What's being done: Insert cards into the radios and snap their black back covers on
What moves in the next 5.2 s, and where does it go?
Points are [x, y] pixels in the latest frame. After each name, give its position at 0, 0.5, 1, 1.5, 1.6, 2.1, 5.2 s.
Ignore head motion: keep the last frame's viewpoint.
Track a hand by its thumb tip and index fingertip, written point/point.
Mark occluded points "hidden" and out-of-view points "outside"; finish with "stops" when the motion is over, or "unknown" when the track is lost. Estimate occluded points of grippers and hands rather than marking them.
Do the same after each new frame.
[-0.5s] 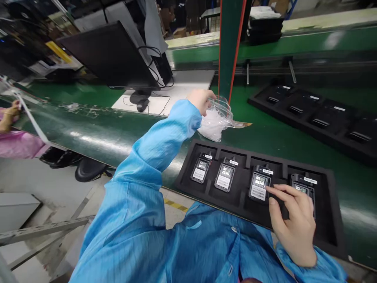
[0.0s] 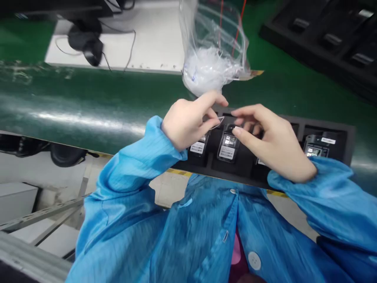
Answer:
small card: [220, 119] [203, 142] [205, 136] [202, 138] [201, 139] [201, 135] [201, 135]
left hand: [215, 122]/[223, 108] [197, 142]/[201, 125] [185, 150]/[193, 137] [191, 151]/[198, 139] stops
right hand: [237, 133]/[234, 119] [207, 141]/[207, 142] [205, 133]/[208, 135] [207, 139]/[205, 137] [210, 143]/[204, 140] [212, 147]/[203, 141] outside

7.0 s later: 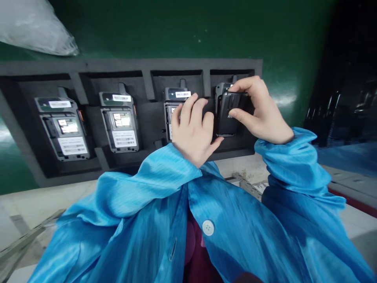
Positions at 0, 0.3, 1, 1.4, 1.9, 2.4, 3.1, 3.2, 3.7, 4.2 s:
left hand: [218, 135]/[212, 120] [218, 135]/[212, 122] [219, 134]/[214, 123] [218, 137]/[215, 125] [217, 146]/[226, 117] [219, 139]/[219, 118] [220, 137]/[216, 118] [220, 136]/[215, 118] [216, 135]/[213, 120] [220, 136]/[218, 117]
right hand: [229, 111]/[230, 92] [226, 112]/[228, 93] [227, 113]/[231, 96] [228, 113]/[229, 98] [249, 124]/[239, 106] [241, 127]/[246, 106] [230, 128]/[237, 108] [226, 129]/[233, 109] [225, 120]/[230, 114] [230, 119]/[234, 115]

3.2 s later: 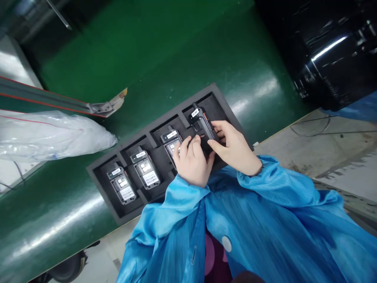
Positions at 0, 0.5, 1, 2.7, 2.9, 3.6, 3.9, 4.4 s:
black back cover: [203, 131] [200, 131] [205, 130] [194, 140] stops
black back cover: hidden hidden hidden hidden [160, 120] [170, 122] [176, 118] [158, 161]
left hand: [210, 149]/[200, 137] [207, 149]/[200, 140] [211, 149]/[202, 136] [183, 169]/[160, 152] [186, 166]/[164, 148] [184, 163]/[165, 147] [181, 166]/[161, 149] [179, 169]/[164, 163]
right hand: [211, 142]/[209, 125] [204, 138]/[207, 130] [209, 134]/[213, 128] unknown

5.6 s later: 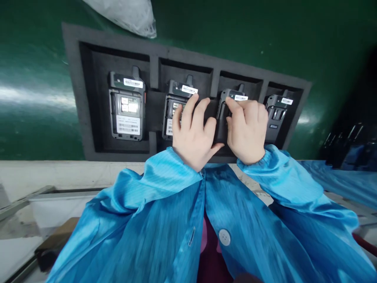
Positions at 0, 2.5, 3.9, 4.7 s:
left hand: [222, 139]/[214, 125] [187, 145]/[171, 128] [182, 141]/[170, 131] [182, 141]/[171, 131]

